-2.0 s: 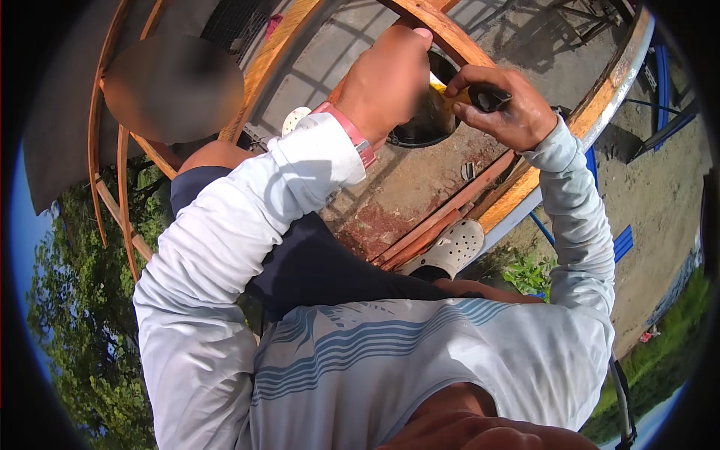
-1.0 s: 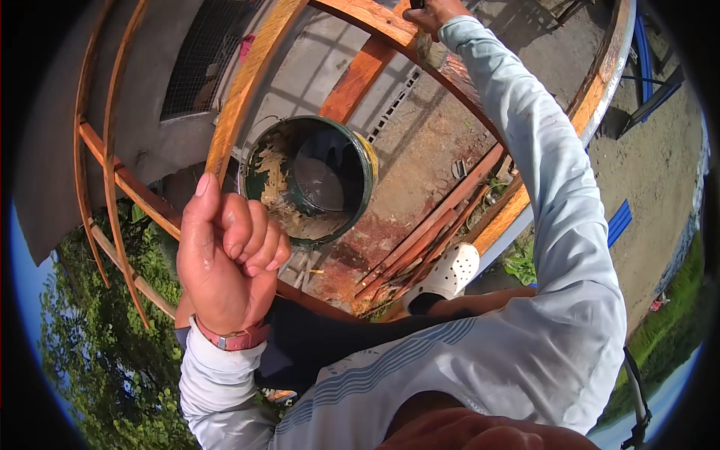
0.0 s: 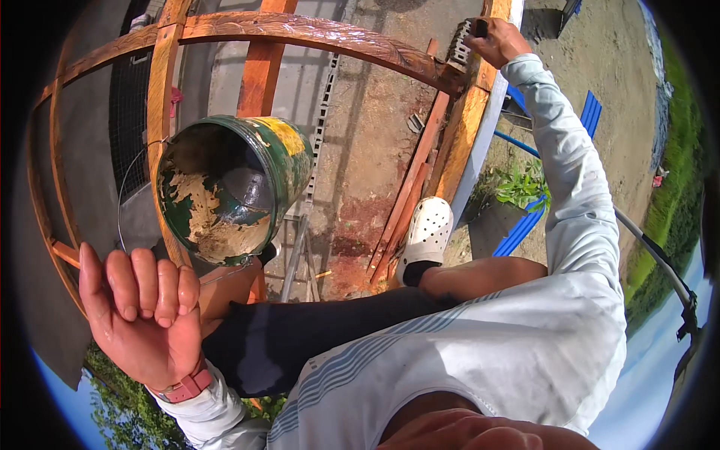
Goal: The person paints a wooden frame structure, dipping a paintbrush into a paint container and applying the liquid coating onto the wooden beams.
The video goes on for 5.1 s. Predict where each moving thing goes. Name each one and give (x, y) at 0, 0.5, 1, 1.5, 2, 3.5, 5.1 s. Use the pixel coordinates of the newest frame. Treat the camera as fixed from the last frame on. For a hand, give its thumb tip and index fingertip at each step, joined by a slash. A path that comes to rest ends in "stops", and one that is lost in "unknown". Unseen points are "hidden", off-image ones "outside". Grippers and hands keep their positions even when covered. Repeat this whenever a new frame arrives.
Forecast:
green paint bucket with wire handle: (233, 187) (240, 185) (242, 181) (250, 169) (239, 180) (213, 211) hidden
paintbrush with yellow and black handle: (477, 40) (480, 57) (483, 75) (486, 96) hidden (258, 60) (429, 60)
left hand: (85, 248)/(127, 316) (92, 261)/(133, 324) (106, 240)/(136, 287) (94, 256)/(131, 317) (98, 267)/(133, 322) (103, 260)/(135, 310) unknown
right hand: (468, 38)/(477, 33) outside outside (497, 91)/(495, 91) outside (272, 76)/(265, 71) (429, 61)/(436, 47)

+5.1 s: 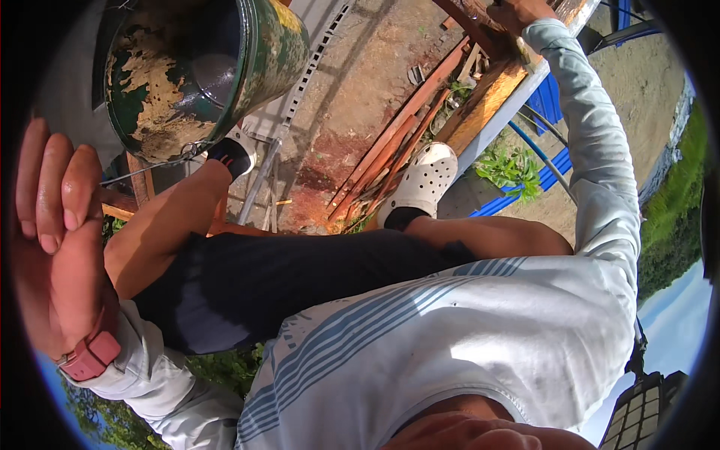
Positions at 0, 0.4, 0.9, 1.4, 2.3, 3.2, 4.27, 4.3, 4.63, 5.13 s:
green paint bucket with wire handle: hidden (270, 28) (245, 28) (156, 0) (88, 87) (94, 101) (90, 90) (87, 94) (95, 90) (101, 32)
paintbrush with yellow and black handle: (491, 16) outside outside outside outside (513, 36) outside outside outside (552, 38)
right hand: (492, 16)/(502, 8) outside outside outside outside (501, 14)/(514, 23) outside outside outside (571, 38)/(571, 38)

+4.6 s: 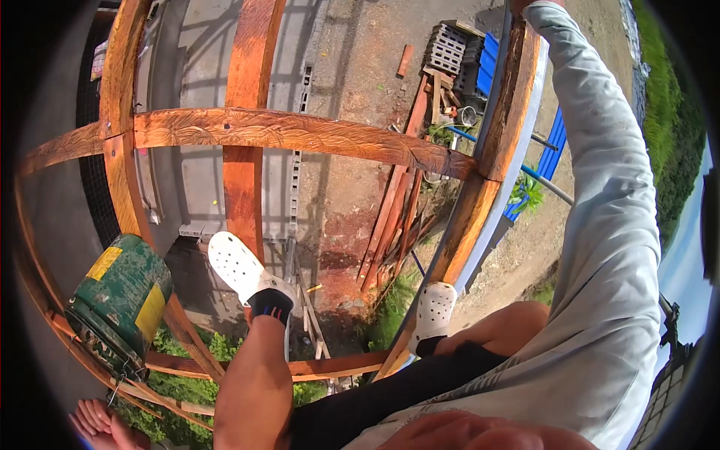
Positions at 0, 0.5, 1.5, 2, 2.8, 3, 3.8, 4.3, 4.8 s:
green paint bucket with wire handle: (119, 301) (121, 324) (312, 408) (218, 386) (211, 395) (242, 399) (296, 192) (425, 195) (425, 331)
paintbrush with yellow and black handle: (493, 36) (491, 119) (372, 88) (155, 124) (145, 145) (235, 85) outside outside (512, 171)
left hand: (282, 296)/(276, 293) (167, 315)/(179, 324) outside outside outside (150, 443)/outside (533, 126)/(505, 66) (531, 223)/(471, 169) (482, 415)/(429, 378)
right hand: outside (511, 109)/(511, 101) (408, 62)/(397, 65) (162, 123)/(161, 118) (161, 113)/(157, 116) (250, 66)/(244, 66) unknown

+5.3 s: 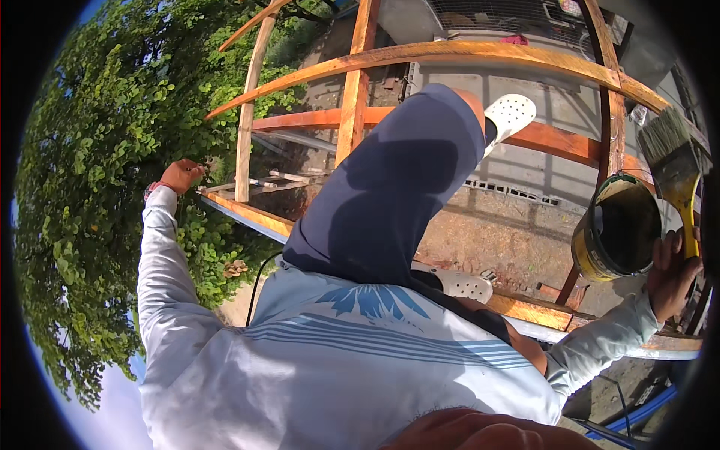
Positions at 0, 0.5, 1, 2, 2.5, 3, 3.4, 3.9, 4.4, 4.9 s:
green paint bucket with wire handle: (616, 228) (606, 203) (549, 144) (441, 50) (405, 47) (375, 45) (388, 34) (381, 48) (370, 46) (402, 62)
paintbrush with yellow and black handle: (678, 182) (659, 153) (564, 60) outside (514, 39) (483, 33) (499, 39) (510, 46) (486, 137) (450, 63)
left hand: (203, 170)/(196, 168) (383, 16)/outside (477, 111)/(489, 87) (396, 21)/(415, 19) (370, 26)/(369, 31) (358, 44)/(365, 48) (367, 40)/(370, 45) (356, 32)/(345, 40) (342, 12)/(330, 22) (406, 37)/(389, 48)
right hand: (697, 264)/(691, 226) (691, 217)/(678, 187) (596, 80)/(574, 78) (416, 7)/(429, 7) (508, 43)/(517, 48) (471, 46)/(480, 46) (495, 46)/(503, 47) (517, 49)/(523, 52) (494, 138)/(499, 138) (471, 64)/(477, 66)

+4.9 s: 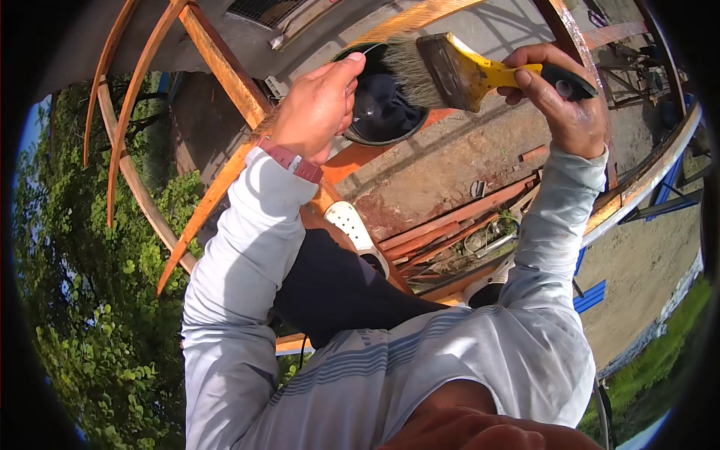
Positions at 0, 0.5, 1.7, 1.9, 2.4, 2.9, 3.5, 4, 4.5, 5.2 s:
green paint bucket with wire handle: (382, 99) (406, 98) (382, 108) (368, 107) (333, 105) (328, 101) (324, 91) (340, 117) (325, 122) (328, 136)
paintbrush with yellow and black handle: (472, 73) (410, 78) (430, 75) (435, 77) (470, 100) (528, 65) (355, 156) (529, 56) (519, 58) (496, 62)
left hand: (356, 56)/(343, 88) (401, 50)/(391, 77) (313, 55)/(308, 94) unknown
right hand: (524, 72)/(513, 65) (415, 86)/(418, 80) (457, 66)/(452, 68) (481, 63)/(471, 64) (502, 90)/(495, 91) (526, 68)/(530, 64) (371, 142)/(370, 142) (518, 64)/(521, 58) (514, 73)/(508, 63) (511, 70)/(508, 67)

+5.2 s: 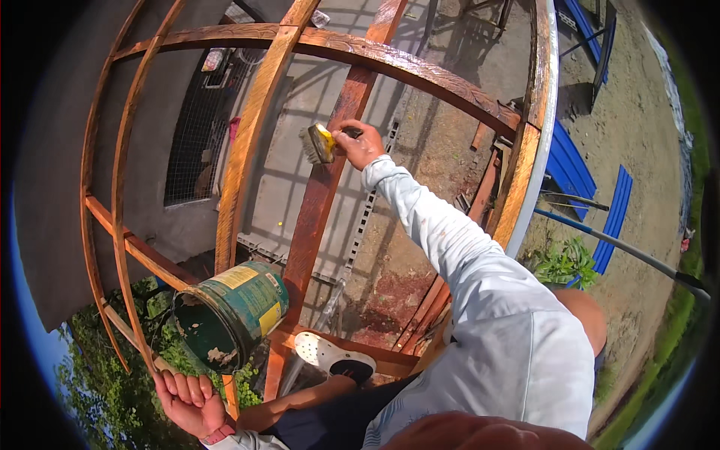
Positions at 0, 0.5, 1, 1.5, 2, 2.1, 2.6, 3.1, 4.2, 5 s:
green paint bucket with wire handle: (229, 315) (234, 309) (232, 311) (237, 312) (235, 309) (235, 310) (238, 312) (241, 276) (234, 293) (237, 303)
paintbrush with yellow and black handle: (326, 141) (355, 129) (381, 120) (358, 188) (375, 137) (395, 104) (377, 102) (337, 251) (256, 270) (265, 267)
left hand: (155, 369)/(173, 386) (152, 370)/(170, 391) (154, 369)/(171, 386) (151, 372)/(168, 388) (154, 375)/(172, 395) (154, 374)/(173, 395) (152, 365)/(169, 383) (166, 310)/(178, 333) (207, 267)/(212, 292) (210, 271)/(223, 283)
right hand: (342, 134)/(341, 132) (386, 123)/(376, 123) (400, 135)/(400, 138) (363, 208)/(365, 199) (397, 146)/(394, 142) (400, 121)/(401, 120) (378, 126)/(385, 122) (358, 262)/(357, 257) (275, 255)/(273, 248) (276, 258)/(276, 251)

